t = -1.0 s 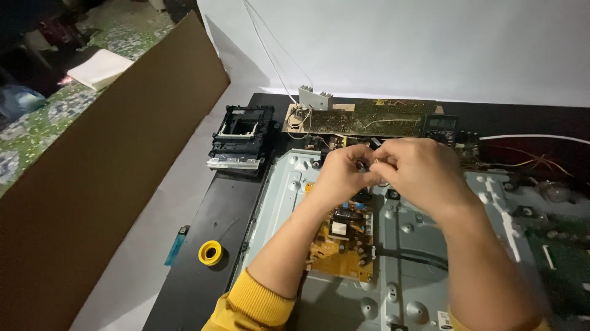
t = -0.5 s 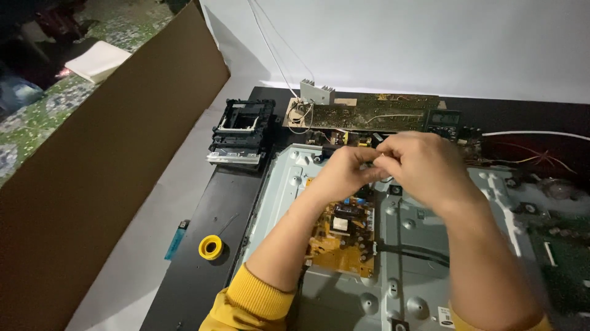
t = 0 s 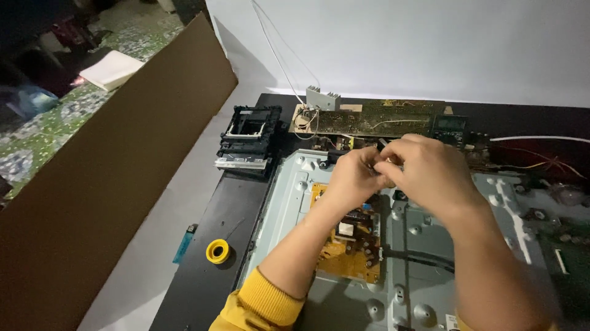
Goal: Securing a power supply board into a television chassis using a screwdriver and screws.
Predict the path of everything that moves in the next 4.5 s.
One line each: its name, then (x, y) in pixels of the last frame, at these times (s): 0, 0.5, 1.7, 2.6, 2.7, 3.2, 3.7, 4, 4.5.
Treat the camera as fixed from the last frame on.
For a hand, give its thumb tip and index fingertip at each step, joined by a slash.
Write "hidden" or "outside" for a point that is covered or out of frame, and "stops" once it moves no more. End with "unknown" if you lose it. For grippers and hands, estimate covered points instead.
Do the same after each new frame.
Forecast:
left hand: (394, 172)/(385, 173) (396, 179)/(386, 172) (399, 184)/(387, 174) (393, 178)/(391, 170) (394, 178)/(385, 171) (395, 179)/(386, 171) (394, 176)/(386, 170) (390, 182)/(389, 182) (397, 173)/(385, 173)
right hand: (383, 162)/(382, 160) (386, 163)/(383, 159) (387, 165)/(380, 159) (397, 162)/(379, 153) (396, 164)/(376, 151) (393, 162)/(379, 155) (377, 168)/(388, 158) (389, 169)/(391, 165) (396, 164)/(388, 159)

